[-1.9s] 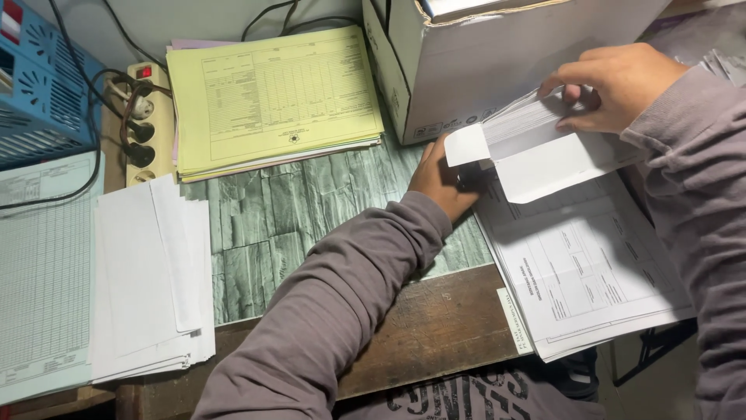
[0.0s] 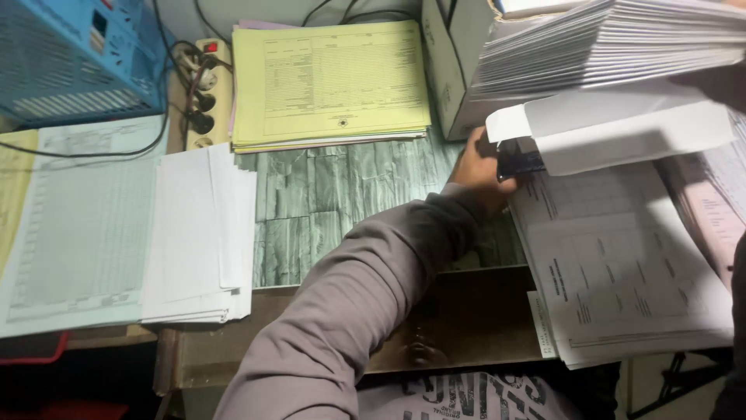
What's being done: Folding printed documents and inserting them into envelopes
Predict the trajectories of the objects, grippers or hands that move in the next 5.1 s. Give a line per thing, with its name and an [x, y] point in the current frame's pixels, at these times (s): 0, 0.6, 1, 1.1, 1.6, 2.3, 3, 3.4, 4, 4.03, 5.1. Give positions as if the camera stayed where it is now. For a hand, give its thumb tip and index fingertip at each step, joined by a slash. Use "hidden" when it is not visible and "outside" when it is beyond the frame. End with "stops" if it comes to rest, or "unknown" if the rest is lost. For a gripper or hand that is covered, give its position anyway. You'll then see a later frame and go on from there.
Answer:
stack of white envelopes: [618, 49] [387, 199] [390, 202] [395, 205] [379, 181] [386, 175] [382, 173] [382, 166] [383, 163] [383, 163] [379, 176]
left hand: [530, 176]/[520, 138] [357, 337]/[322, 326] [345, 225]/[317, 171] [345, 225]/[331, 183] [325, 202]/[305, 171] [338, 194]/[307, 164] [337, 188]/[310, 162] [321, 180]/[310, 164] [323, 182]/[304, 159] [324, 182]/[304, 160] [314, 191]/[303, 178]
right hand: [647, 88]/[695, 64] [397, 208]/[417, 200] [411, 222]/[396, 183] [430, 224]/[412, 178] [440, 186]/[449, 114] [440, 180]/[450, 145] [432, 184]/[442, 145] [430, 175]/[438, 138] [429, 177]/[440, 139] [429, 176]/[440, 139] [422, 177]/[438, 171]

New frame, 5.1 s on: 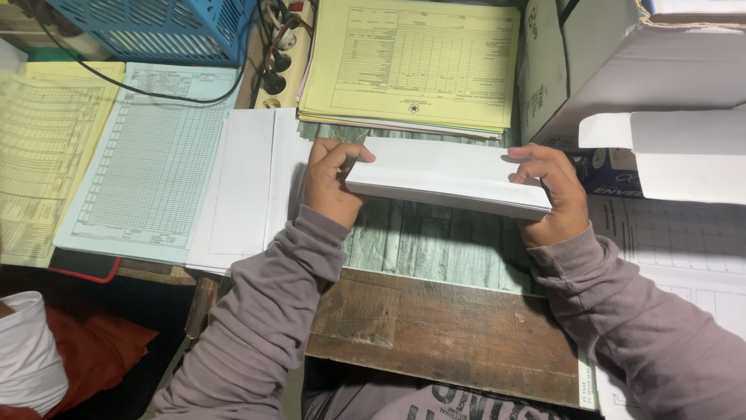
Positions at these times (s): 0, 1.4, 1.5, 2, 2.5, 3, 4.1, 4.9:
stack of white envelopes: [445, 176] [422, 154] [422, 154] [424, 157] [418, 151] [419, 155] [420, 153] [425, 156]
left hand: [373, 177]/[367, 163] [366, 160]/[341, 127] [362, 160]/[337, 126] [398, 191]/[388, 144] [457, 279]/[467, 268] [455, 271]/[462, 264] [401, 200]/[358, 137] [367, 171]/[322, 133]
right hand: [495, 187]/[514, 185] [506, 187]/[478, 168] [502, 193]/[480, 165] [481, 202]/[473, 168] [474, 201]/[473, 168] [483, 198]/[484, 195] [481, 198]/[488, 152] [503, 185]/[524, 134]

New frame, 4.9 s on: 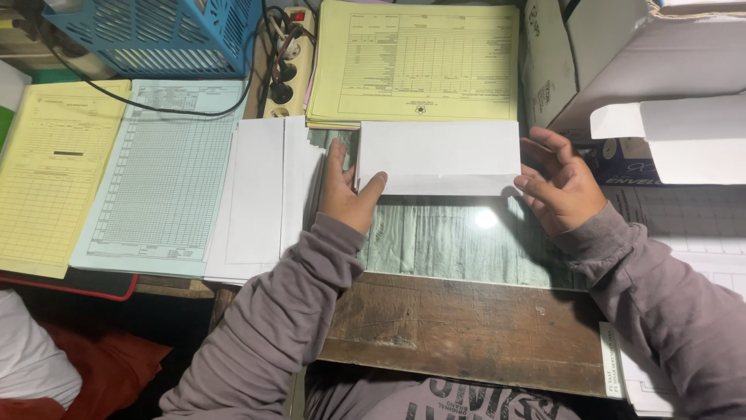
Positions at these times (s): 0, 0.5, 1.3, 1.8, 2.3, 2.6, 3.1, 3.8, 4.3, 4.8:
stack of white envelopes: [438, 157] [443, 168] [453, 179] [458, 172] [437, 119] [421, 84] [423, 67] [424, 79] stops
white envelope: hidden hidden hidden hidden hidden hidden hidden hidden [438, 160] [455, 198]
left hand: [382, 175]/[334, 141] [392, 183]/[345, 140] [392, 176]/[367, 144] [392, 196]/[379, 159] [326, 155]/[326, 132] [339, 155]/[327, 124] [388, 176]/[399, 154] [405, 184]/[398, 159] [412, 192]/[367, 144] [415, 196]/[388, 146]
right hand: [519, 182]/[536, 130] [515, 188]/[518, 144] [529, 176]/[532, 144] [524, 189]/[531, 153] [500, 121]/[512, 96] [467, 88]/[488, 61] [467, 67]/[492, 40] [464, 130]/[462, 100] [451, 233]/[447, 209] [501, 199]/[510, 156]

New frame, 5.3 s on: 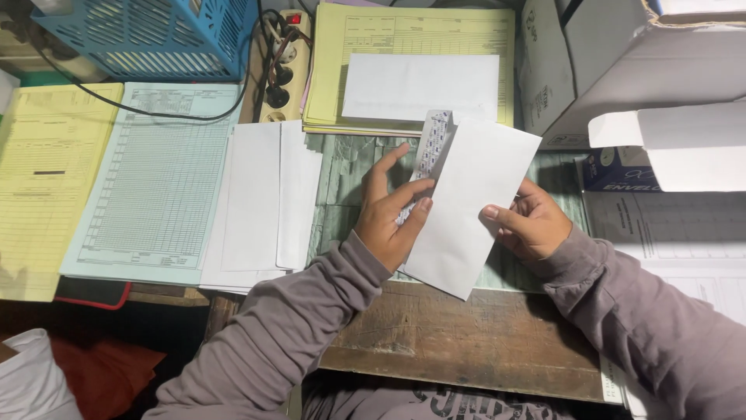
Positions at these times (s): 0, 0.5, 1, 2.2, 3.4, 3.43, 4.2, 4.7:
white envelope: [469, 207] [477, 211] [494, 181] [449, 186] [274, 185] [275, 184] [272, 194] [272, 194]
white printed form: hidden hidden [401, 165] [466, 257] [457, 237] [458, 238] [470, 234] [465, 233]
left hand: [428, 203]/[435, 187] [440, 224]/[431, 220] [388, 168]/[390, 173] [401, 198]/[410, 193] [289, 207]/[287, 195] [296, 208]/[287, 194] [398, 232]/[380, 197] [452, 252]/[444, 197]
right hand: [481, 206]/[485, 183] [484, 222]/[488, 196] [517, 199]/[516, 174] [511, 202]/[494, 202] [553, 169]/[499, 197] [555, 168]/[499, 196] [500, 213]/[499, 193] [496, 219]/[494, 188]

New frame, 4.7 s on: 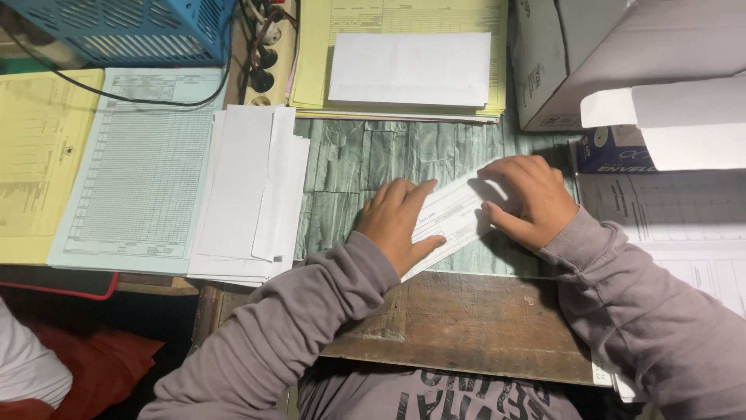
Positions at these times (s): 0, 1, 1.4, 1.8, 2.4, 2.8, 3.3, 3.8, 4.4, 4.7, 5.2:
white printed form: [452, 219] [436, 183] [436, 186] [452, 206] [422, 184] [432, 181] [425, 187] [428, 207] [444, 200] [447, 176] [446, 212]
left hand: [439, 239]/[430, 183] [388, 182]/[389, 143] [389, 187]/[392, 144] [396, 205]/[410, 148] [324, 150]/[309, 133] [359, 172]/[351, 137] [415, 197]/[420, 183] [454, 237]/[441, 209] [450, 240]/[444, 178] [421, 209]/[400, 152] [418, 213]/[385, 148]
right hand: [483, 205]/[481, 172] [491, 190]/[510, 121] [480, 193]/[500, 128] [490, 196]/[497, 146] [513, 200]/[542, 114] [527, 169]/[538, 118] [496, 203]/[473, 164] [475, 243]/[462, 178] [463, 234]/[466, 166] [491, 208]/[499, 145] [485, 221]/[467, 179]

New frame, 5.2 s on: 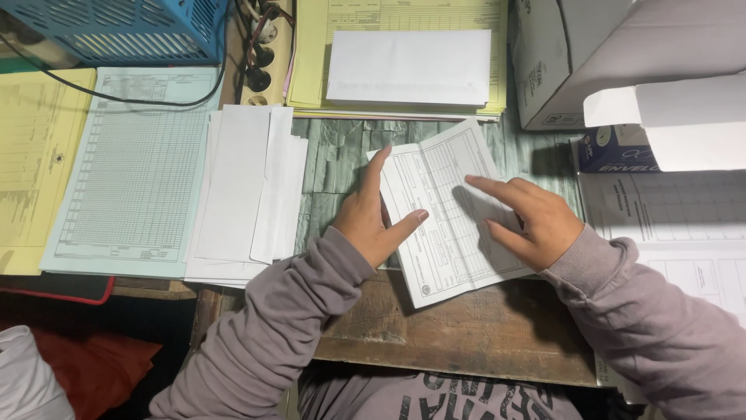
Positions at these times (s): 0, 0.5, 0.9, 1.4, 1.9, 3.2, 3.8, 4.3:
white printed form: [450, 212] [445, 218] [430, 212] [438, 212] stops
left hand: [422, 215]/[387, 148] [383, 208]/[360, 134] [346, 196]/[364, 148] [404, 202]/[354, 155] [444, 245]/[438, 198] [446, 245]/[396, 167] [428, 236]/[385, 160] [439, 260]/[412, 175]
right hand: [490, 222]/[471, 179] [508, 222]/[480, 191] [526, 217]/[501, 182] [474, 232]/[511, 192] [454, 254]/[434, 203] [453, 225]/[481, 155] [452, 240]/[485, 163] [457, 252]/[487, 184]

